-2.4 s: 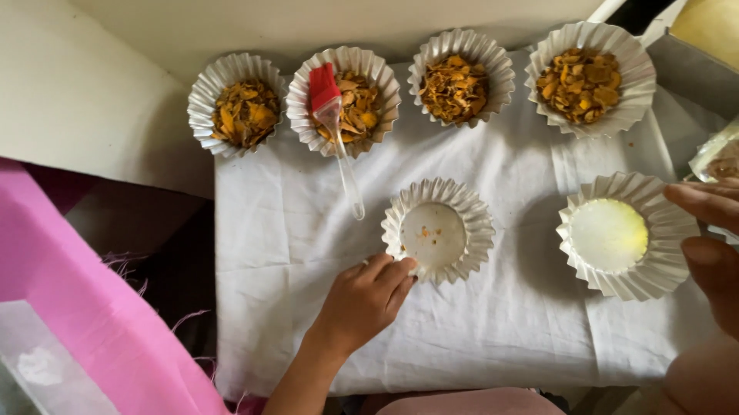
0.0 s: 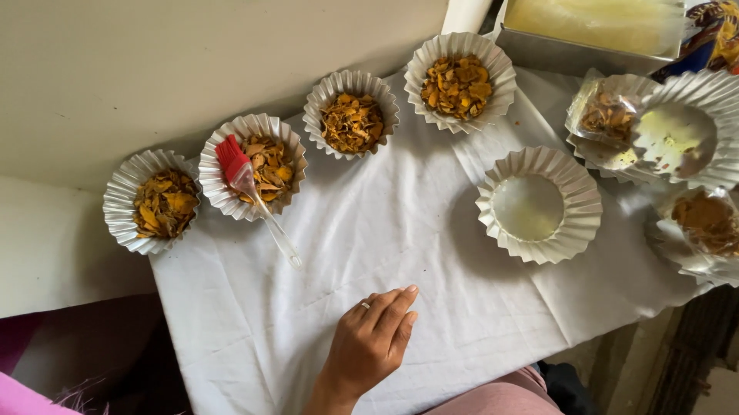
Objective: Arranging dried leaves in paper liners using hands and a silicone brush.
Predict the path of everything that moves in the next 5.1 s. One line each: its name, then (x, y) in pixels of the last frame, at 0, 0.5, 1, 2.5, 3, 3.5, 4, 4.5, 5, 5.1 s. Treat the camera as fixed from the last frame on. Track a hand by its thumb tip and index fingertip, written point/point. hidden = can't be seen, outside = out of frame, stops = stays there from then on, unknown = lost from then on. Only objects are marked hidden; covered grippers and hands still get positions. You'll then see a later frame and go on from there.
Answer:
small empty fluted metal tin: hidden hidden (609, 197) (616, 128) (591, 143) stops
fluted metal tin full of dried orange pieces: (460, 82) (460, 82) (460, 82) (460, 82) (460, 82) (460, 82) (457, 78) (452, 112) (384, 245) (384, 246)
clear plastic packet of dried pieces: (606, 114) (606, 114) (606, 114) (675, 81) (666, 96) (612, 127) (578, 139) stops
left hand: (410, 314)/(412, 290) (409, 312)/(412, 289) (582, 294)/(596, 243) (598, 170)/(597, 145) (524, 286)/(516, 260) (434, 296)/(428, 277) (380, 296)/(377, 281) (351, 307)/(349, 284) (395, 312)/(376, 293) (406, 321)/(377, 294)

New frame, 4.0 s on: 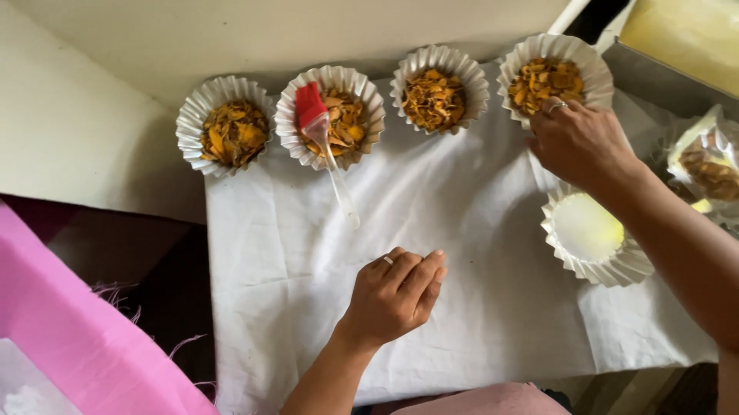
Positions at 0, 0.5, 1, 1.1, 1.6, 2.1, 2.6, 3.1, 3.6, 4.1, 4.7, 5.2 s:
large fluted metal tin: (593, 234) (593, 234) (593, 234) (593, 234) (556, 194) (516, 191) (506, 197) stops
fluted metal tin full of dried orange pieces: (554, 81) (545, 112) (447, 225) (447, 225) (414, 221) (389, 220) stops
red silicone brush with clear handle: (327, 151) (327, 151) (327, 151) (327, 151) (327, 151) (327, 151) (327, 151) (327, 151) (327, 153) (323, 154) (334, 239) (318, 270)
left hand: (440, 270)/(440, 255) (418, 270)/(418, 249) (448, 290)/(433, 267) (451, 303)/(430, 270) (396, 272)/(397, 286) (366, 271)/(365, 282) (382, 282)/(363, 266) (318, 193)/(327, 175) (311, 170)/(336, 161) (325, 153)/(334, 148) (379, 222)/(351, 220) (353, 241)/(340, 248)
right hand: (531, 134)/(548, 129) (556, 192)/(572, 196) (490, 282)/(473, 262) (506, 284)/(506, 255) (527, 237)/(521, 226) (515, 241)/(494, 231) (497, 264)/(501, 217) (382, 203)/(373, 196) (417, 200)/(401, 179) (420, 196)/(405, 185) (421, 194)/(407, 188) (415, 197)/(400, 190)

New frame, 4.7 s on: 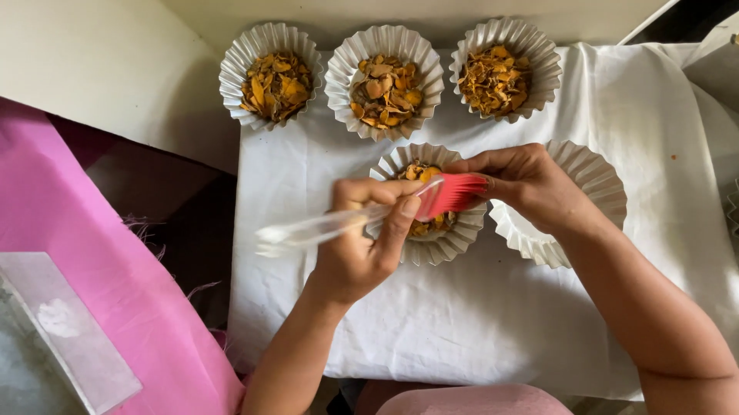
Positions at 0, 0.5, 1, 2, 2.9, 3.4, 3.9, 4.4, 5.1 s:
red silicone brush with clear handle: (372, 214) (350, 244) (380, 239) (341, 225) (337, 215) (342, 215) (355, 249) (342, 229) (322, 193)
dried orange slice: (450, 182) (448, 187) (453, 182) (543, 234) stops
dried orange slice: hidden hidden hidden hidden hidden hidden (466, 168) (521, 199) (526, 206)
left hand: (423, 205)/(393, 198) (391, 221)/(376, 226) (410, 225)/(401, 223) (359, 215)/(340, 201) (360, 206)/(343, 192) (370, 203)/(350, 187) (389, 231)/(377, 222) (363, 225)/(348, 211) (323, 182)/(336, 170)
right hand: (467, 182)/(452, 172) (460, 184)/(445, 174) (472, 182)/(458, 173) (470, 179)/(461, 176) (508, 197)/(516, 190) (446, 200)/(454, 196) (479, 162)/(476, 159) (536, 208)/(537, 198) (449, 180)/(457, 180)

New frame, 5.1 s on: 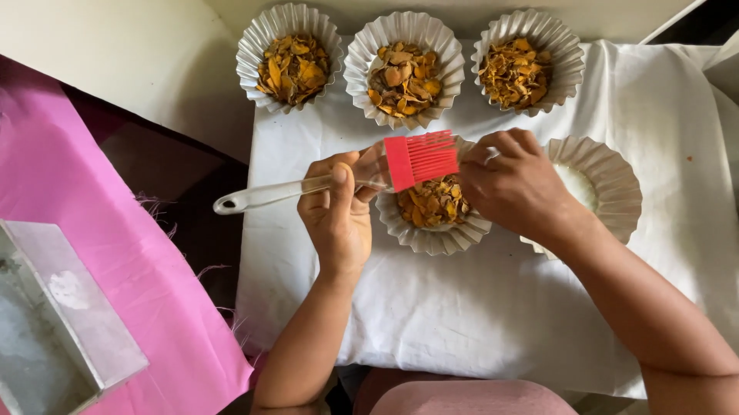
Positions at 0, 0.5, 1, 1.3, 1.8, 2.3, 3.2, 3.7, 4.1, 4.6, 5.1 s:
red silicone brush with clear handle: (337, 181) (341, 217) (352, 211) (343, 211) (350, 215) (370, 215) (332, 207) (360, 225) (375, 231) (357, 226) (352, 222)
dried orange slice: hidden (477, 176) (540, 184) stops
dried orange slice: hidden hidden hidden hidden hidden hidden hidden (469, 176) (477, 177) (527, 177) (582, 176)
left hand: (339, 170)/(353, 158) (377, 196)/(378, 185) (390, 194)/(390, 175) (379, 188)/(380, 176) (395, 192)/(396, 182) (405, 198)/(406, 188) (366, 183)/(369, 175) (401, 202)/(402, 194) (413, 207)/(414, 199) (390, 197)/(389, 185) (390, 192)/(389, 181)
right hand: (464, 174)/(472, 175) (499, 178)/(490, 187) (562, 206)/(572, 205) (429, 215)/(436, 201) (460, 190)/(452, 183) (480, 180)/(471, 174) (447, 171)/(442, 170) (463, 180)/(453, 169) (467, 180)/(458, 168) (550, 181)/(559, 172) (441, 186)/(448, 181)

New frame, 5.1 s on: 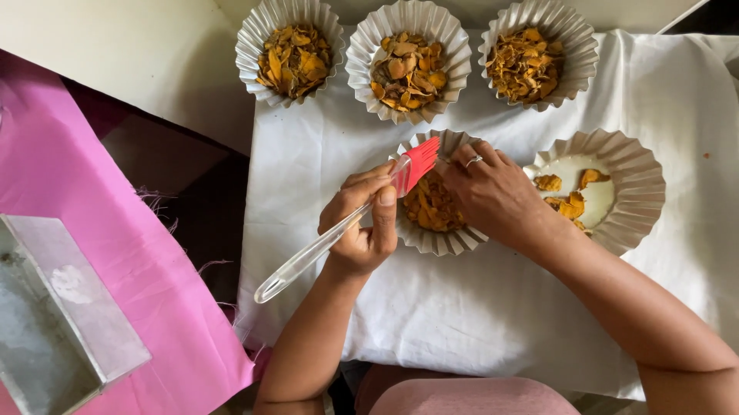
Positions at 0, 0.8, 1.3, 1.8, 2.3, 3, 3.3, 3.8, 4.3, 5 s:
red silicone brush with clear handle: (352, 219) (372, 231) (392, 248) (376, 227) (362, 218) (391, 250) (368, 231) (367, 231) (367, 241) (357, 222)
dried orange slice: hidden (469, 172) (478, 171) (527, 180) (572, 188) stops
left hand: (392, 189)/(391, 178) (404, 200)/(401, 188) (432, 223)/(432, 210) (411, 201)/(410, 191) (400, 194)/(398, 169) (423, 229)/(422, 213) (405, 206)/(399, 188) (409, 204)/(406, 188) (404, 227)/(401, 207) (397, 201)/(390, 184)
right hand: (446, 181)/(453, 176) (485, 175)/(465, 155) (475, 172)/(461, 157) (571, 183)/(556, 174) (478, 212)/(489, 205) (481, 187)/(464, 181) (569, 196)/(565, 193) (461, 222)/(472, 214) (475, 194)/(469, 191) (580, 202)/(576, 197)

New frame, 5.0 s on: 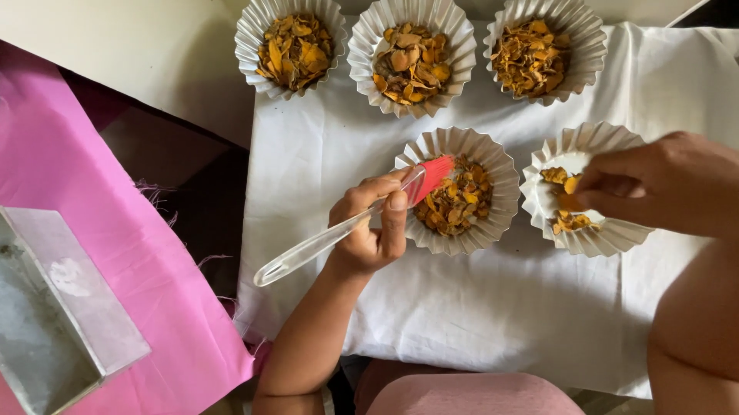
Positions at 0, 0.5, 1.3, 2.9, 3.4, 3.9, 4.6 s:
red silicone brush with clear handle: (358, 219) (356, 220) (358, 220) (355, 212) (349, 214) (353, 213) (350, 201)
left hand: (399, 198)/(392, 181) (397, 199)/(390, 181) (404, 196)/(403, 184) (396, 193)/(395, 179) (393, 192)/(392, 178) (392, 192)/(389, 178) (388, 179)/(387, 166)
right hand: (585, 200)/(580, 195) (466, 220)/(445, 198) (471, 202)/(468, 196) (668, 111)/(674, 100) unknown

